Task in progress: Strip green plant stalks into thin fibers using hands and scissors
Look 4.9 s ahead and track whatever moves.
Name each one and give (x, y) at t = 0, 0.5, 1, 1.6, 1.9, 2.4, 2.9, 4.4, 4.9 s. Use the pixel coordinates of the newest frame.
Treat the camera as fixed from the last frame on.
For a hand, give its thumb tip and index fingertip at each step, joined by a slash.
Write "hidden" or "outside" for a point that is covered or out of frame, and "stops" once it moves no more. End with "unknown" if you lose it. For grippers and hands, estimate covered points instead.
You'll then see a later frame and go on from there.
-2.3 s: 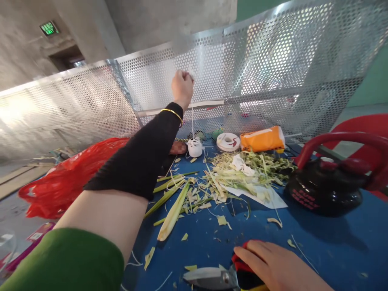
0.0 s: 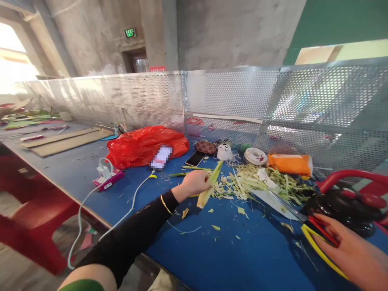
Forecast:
scissors with red and yellow handles: (305, 221) (267, 206) (269, 207) (271, 203) (269, 208) (263, 216) stops
broad pale green corn husk: (210, 184) (233, 189) (234, 195) (240, 195) (237, 205) (231, 187) (231, 189) (219, 189) (222, 205)
crumpled white tissue: (266, 178) (266, 178) (266, 178) (266, 178) (266, 178) (266, 178) (261, 172) (217, 203) (223, 194)
left hand: (213, 186)/(208, 185) (239, 189)/(235, 189) (244, 203)/(243, 204) (231, 188)/(228, 174) (233, 198)/(233, 201) (229, 190)/(228, 191) (228, 192)/(225, 192) (222, 180)/(222, 182) (228, 186)/(226, 187)
right hand: (311, 228)/(312, 219) (250, 202)/(255, 200) (250, 206)/(257, 202) (252, 204)/(261, 198) (255, 207)/(259, 200) (270, 223)/(263, 211) (270, 175)/(268, 176) (221, 202)/(220, 204) (227, 193)/(223, 197)

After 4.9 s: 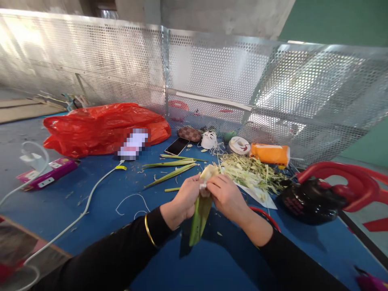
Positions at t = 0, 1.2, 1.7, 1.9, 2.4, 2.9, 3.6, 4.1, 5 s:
scissors with red and yellow handles: (261, 217) (261, 217) (261, 217) (261, 217) (261, 217) (261, 217) (260, 217) (261, 231) (261, 233)
broad pale green corn husk: (202, 202) (204, 196) (207, 191) (209, 192) (209, 189) (204, 179) (203, 177) (205, 179) (213, 191)
crumpled white tissue: (204, 188) (247, 164) stops
left hand: (212, 180)/(209, 182) (215, 182)/(212, 183) (210, 178)/(208, 184) (214, 180)/(208, 190) (205, 176)/(204, 183) (198, 172)/(197, 176) (196, 171)/(193, 176) (197, 172)/(195, 176) (208, 182)/(207, 191)
right hand: (210, 187)/(205, 192) (218, 177)/(216, 179) (223, 178)/(220, 168) (224, 177)/(218, 176) (221, 181)/(226, 185) (231, 175)/(228, 186) (256, 231)/(243, 201) (248, 253)/(239, 214) (241, 232)/(236, 224)

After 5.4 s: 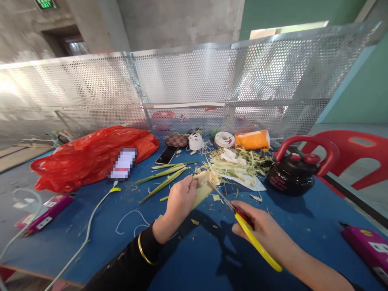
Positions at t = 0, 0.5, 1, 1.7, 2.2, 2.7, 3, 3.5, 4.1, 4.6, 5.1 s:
scissors with red and yellow handles: (238, 215) (240, 217) (243, 215) (242, 216) (242, 218) (241, 219) (246, 206) (254, 205) (240, 203) stops
broad pale green corn husk: (201, 188) (203, 191) (206, 193) (204, 195) (207, 196) (208, 200) (205, 204) (195, 202) (193, 182) (194, 186) (205, 183)
left hand: (195, 181)/(192, 191) (199, 182)/(194, 193) (206, 182)/(199, 195) (208, 180)/(207, 195) (206, 186)/(205, 200) (210, 194)/(210, 208) (212, 190)/(202, 201) (201, 181)/(199, 179) (194, 168)/(193, 172) (193, 176)/(190, 180) (194, 182)/(190, 164)
right hand: (230, 226)/(227, 210) (233, 230)/(232, 213) (236, 232)/(233, 212) (236, 234)/(231, 212) (233, 225)/(230, 217) (231, 227)/(231, 220) (236, 210)/(235, 206) (260, 208)/(254, 201) (206, 186)/(206, 185) (210, 177)/(210, 174) (217, 174)/(218, 180)

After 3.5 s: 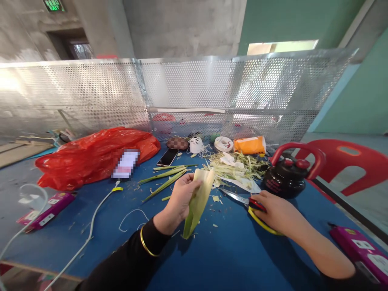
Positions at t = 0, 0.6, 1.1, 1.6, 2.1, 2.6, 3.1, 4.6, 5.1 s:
scissors with red and yellow handles: (252, 205) (240, 202) stops
broad pale green corn husk: (198, 200) (196, 183) (195, 186) (206, 184) (196, 183) (197, 183) (196, 183) (199, 177) (201, 175)
left hand: (204, 181)/(202, 179) (197, 169)/(195, 173) (195, 177)/(192, 180) (196, 183)/(192, 166) (203, 184)/(203, 180) (205, 184)/(205, 181) (201, 191)/(204, 188) (205, 192)/(203, 190) (204, 192)/(202, 192)
right hand: (257, 208)/(252, 202) (207, 186)/(207, 185) (212, 178)/(211, 175) (217, 175)/(218, 181) (207, 186)/(209, 182) (211, 183)/(214, 193) (211, 187)/(209, 188) (208, 192)/(210, 196) (211, 193)/(213, 196)

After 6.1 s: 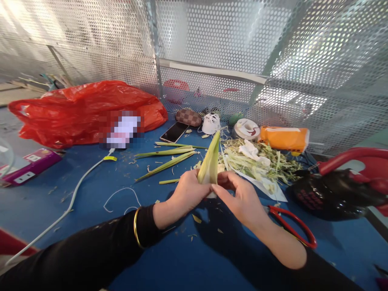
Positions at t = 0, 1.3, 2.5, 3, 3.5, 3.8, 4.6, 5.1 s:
broad pale green corn husk: (210, 163) (222, 165) (215, 155) (210, 157) (219, 169) (218, 167) (204, 162) (200, 158)
thin pale husk strip: hidden hidden (238, 213) (263, 165) hidden hidden hidden hidden
left hand: (212, 189)/(213, 182) (207, 181)/(211, 182) (199, 166)/(200, 172) (209, 170)/(208, 173) (223, 185)/(222, 184) (220, 188)/(217, 184) (218, 179)/(214, 181) (215, 174)/(208, 174)
right hand: (214, 185)/(215, 182) (219, 180)/(222, 187) (234, 184)/(239, 197) (264, 162)/(265, 170) (225, 178)/(229, 184) (223, 179)/(228, 183) (219, 185)/(222, 191) (228, 179)/(232, 187)

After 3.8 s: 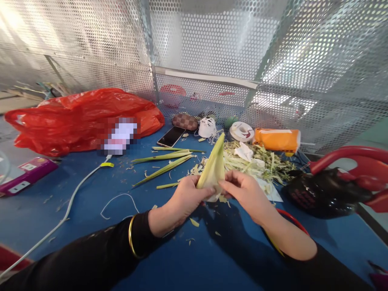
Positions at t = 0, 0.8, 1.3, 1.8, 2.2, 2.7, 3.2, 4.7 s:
broad pale green corn husk: (213, 170) (201, 165) (196, 162) (203, 168) (205, 166) (208, 167) (203, 164) (217, 171)
left hand: (216, 190)/(214, 187) (214, 182)/(211, 185) (211, 178)/(205, 177) (217, 187)/(217, 185) (212, 190)/(211, 186) (208, 194)/(207, 191) (209, 189)/(208, 184) (210, 184)/(211, 189)
right hand: (219, 182)/(224, 186) (215, 188)/(218, 194) (224, 182)/(228, 190) (215, 185)/(216, 194) (216, 190)/(216, 198) (217, 195)/(220, 201) (217, 189)/(216, 191) (214, 189)/(217, 199)

